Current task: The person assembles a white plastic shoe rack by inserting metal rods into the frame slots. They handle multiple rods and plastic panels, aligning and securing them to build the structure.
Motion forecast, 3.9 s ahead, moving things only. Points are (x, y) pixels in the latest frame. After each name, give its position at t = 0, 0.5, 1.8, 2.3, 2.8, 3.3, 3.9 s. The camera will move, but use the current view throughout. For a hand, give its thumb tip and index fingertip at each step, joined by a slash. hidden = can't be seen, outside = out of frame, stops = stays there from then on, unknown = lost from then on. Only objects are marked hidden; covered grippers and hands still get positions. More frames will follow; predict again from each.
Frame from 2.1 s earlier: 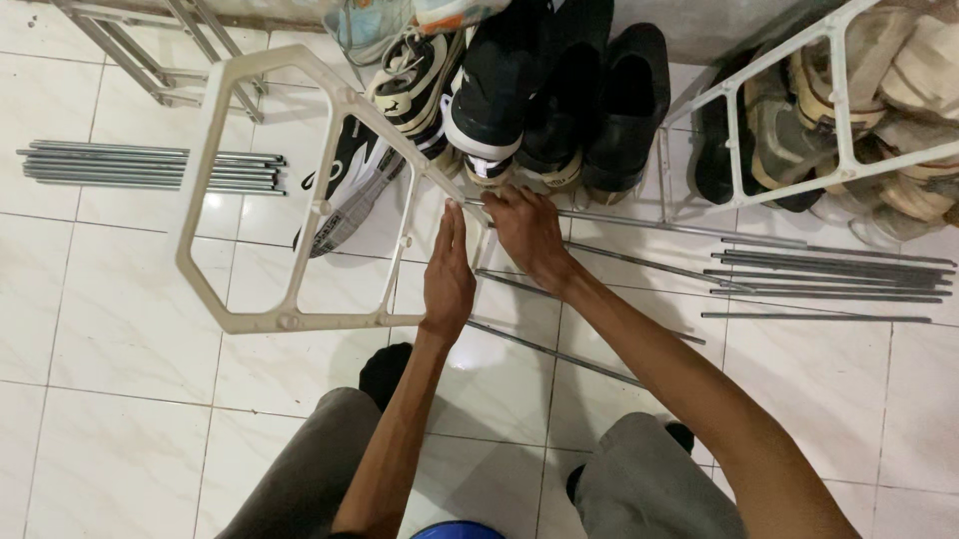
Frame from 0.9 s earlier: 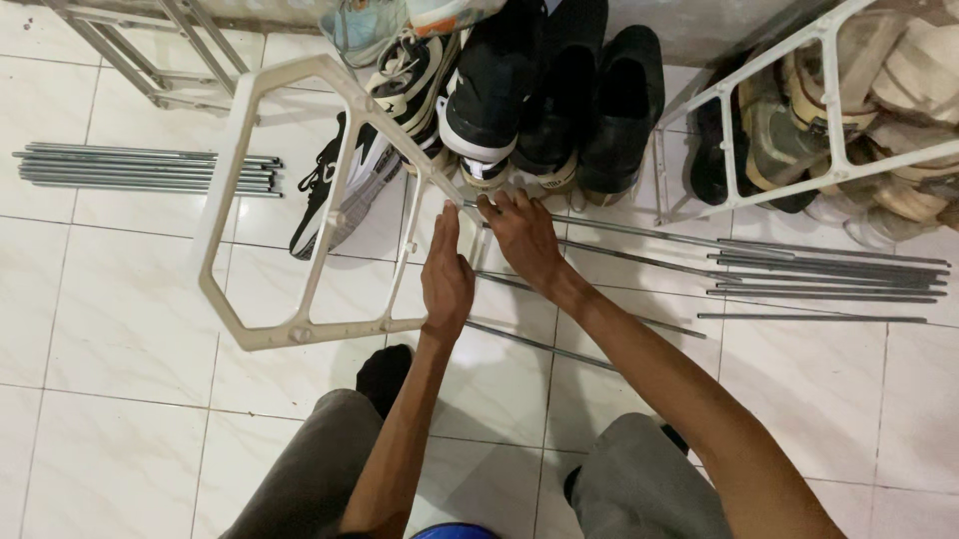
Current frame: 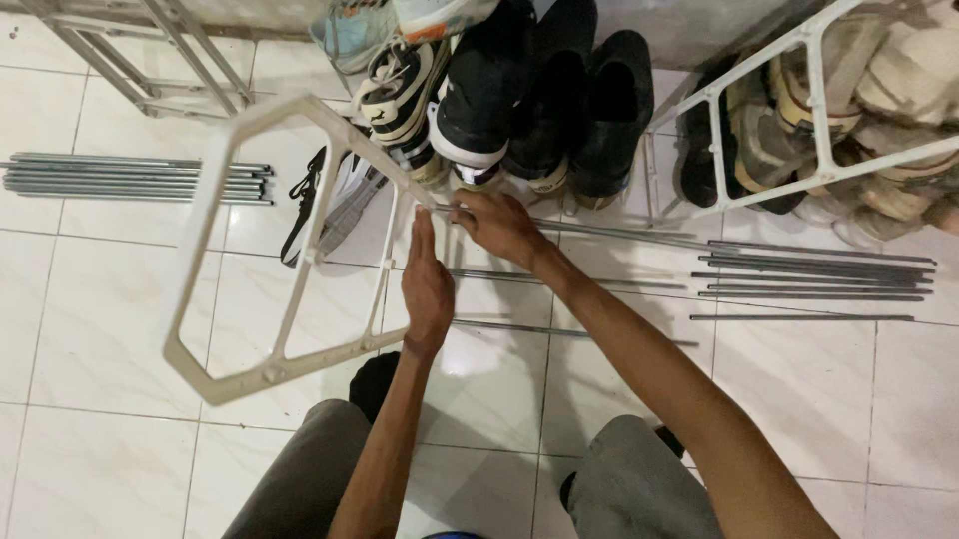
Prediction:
white plastic rack side panel: (307, 240) (316, 255) (433, 281) (433, 281) (433, 281) (385, 236) (415, 185)
gray metal rod: (566, 226) (542, 225) (575, 229) stops
gray metal rod: (802, 317) (802, 317) (813, 296) (764, 306) (685, 303) (627, 294) (589, 296)
left hand: (431, 261)/(424, 208) (396, 269)/(383, 224) (529, 294)/(532, 266) (547, 295)/(552, 265) (474, 277)/(458, 243) (459, 291)/(439, 253) (450, 328)/(454, 311)
right hand: (452, 213)/(456, 206) (497, 226)/(488, 203) (703, 308)/(700, 297) (656, 303)/(645, 291) (559, 280)/(553, 265) (487, 272)/(482, 263) (471, 261)/(471, 252)

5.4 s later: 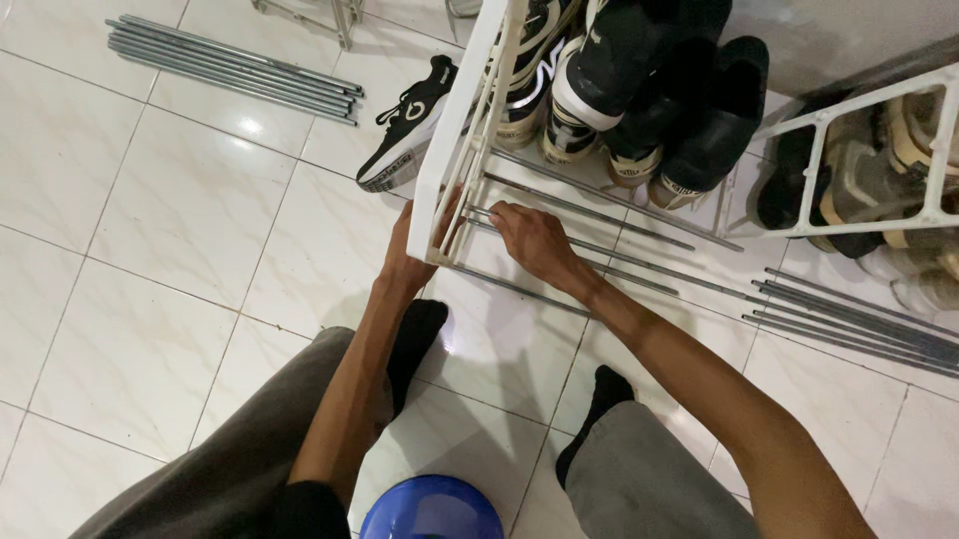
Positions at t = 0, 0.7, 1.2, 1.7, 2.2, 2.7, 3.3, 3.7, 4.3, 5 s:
white plastic rack side panel: (468, 135) (441, 150) (432, 160) (442, 163) (443, 169) (447, 171) (450, 171) (447, 178) (447, 173) (458, 156)
gray metal rod: (614, 255) (621, 235) (606, 266) (599, 262) (605, 270) (602, 274) (605, 267) (620, 262) (610, 266) (577, 251)
left hand: (455, 223)/(462, 189) (448, 236)/(457, 209) (452, 232)/(460, 197) (454, 233)/(462, 210) (456, 238)/(465, 201) (454, 238)/(465, 207) (455, 238)/(461, 203) (453, 235)/(458, 213) (453, 238)/(463, 206) (422, 245)/(422, 227)
right hand: (492, 218)/(497, 219) (487, 219)/(499, 223) (487, 226)/(487, 232) (486, 234)/(495, 226) (483, 233)/(489, 228) (477, 229)/(481, 239) (490, 238)/(494, 227) (490, 234)/(493, 234) (481, 236)/(482, 239) (482, 227)/(489, 217)

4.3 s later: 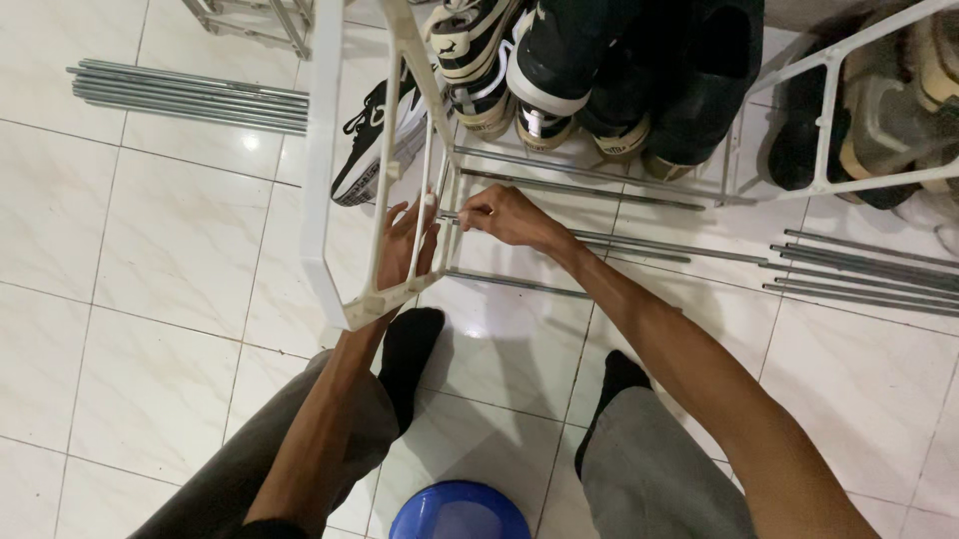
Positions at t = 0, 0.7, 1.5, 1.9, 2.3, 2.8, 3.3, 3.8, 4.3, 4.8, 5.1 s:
white plastic rack side panel: (382, 177) (383, 159) (383, 159) (383, 159) (383, 159) (377, 139) (353, 136) (326, 143) (359, 158) (402, 184) (402, 184)
gray metal rod: (602, 237) (569, 229) (562, 218) (543, 215) (563, 226) (600, 227) (606, 207) (586, 222) (578, 228) stops
left hand: (433, 231)/(436, 198) (403, 243)/(400, 224) (541, 266)/(544, 250) (552, 237)/(560, 216) (467, 218)/(441, 182) (449, 224)/(427, 181) (449, 231)/(422, 184) (451, 227)/(414, 183) (448, 222)/(425, 179) (498, 230)/(501, 219) (524, 239)/(531, 224)
right hand: (464, 223)/(467, 226) (461, 216)/(468, 203) (639, 214)/(646, 213) (658, 238)/(662, 227) (613, 251)/(620, 235) (630, 242)/(632, 234) (629, 214)/(637, 213) (610, 236)/(611, 233) (663, 226)/(677, 237) (759, 239)/(752, 219) (761, 263)/(755, 248)

